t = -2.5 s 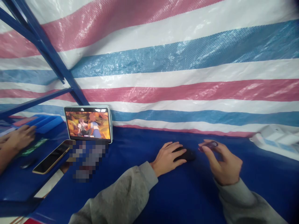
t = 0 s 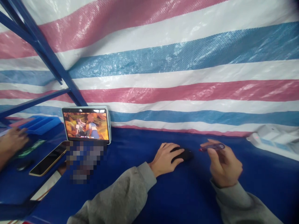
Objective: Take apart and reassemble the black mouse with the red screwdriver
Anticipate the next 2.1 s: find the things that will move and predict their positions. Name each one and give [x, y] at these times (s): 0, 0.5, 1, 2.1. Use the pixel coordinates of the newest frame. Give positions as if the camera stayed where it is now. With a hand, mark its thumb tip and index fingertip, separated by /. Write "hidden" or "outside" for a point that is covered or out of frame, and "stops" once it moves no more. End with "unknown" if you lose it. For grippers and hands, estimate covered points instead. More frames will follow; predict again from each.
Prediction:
red screwdriver: [208, 148] [204, 148] [201, 148] [205, 150]
right hand: [208, 149]/[208, 142] [203, 148]/[201, 142] [199, 148]/[202, 139] [205, 149]/[206, 141]

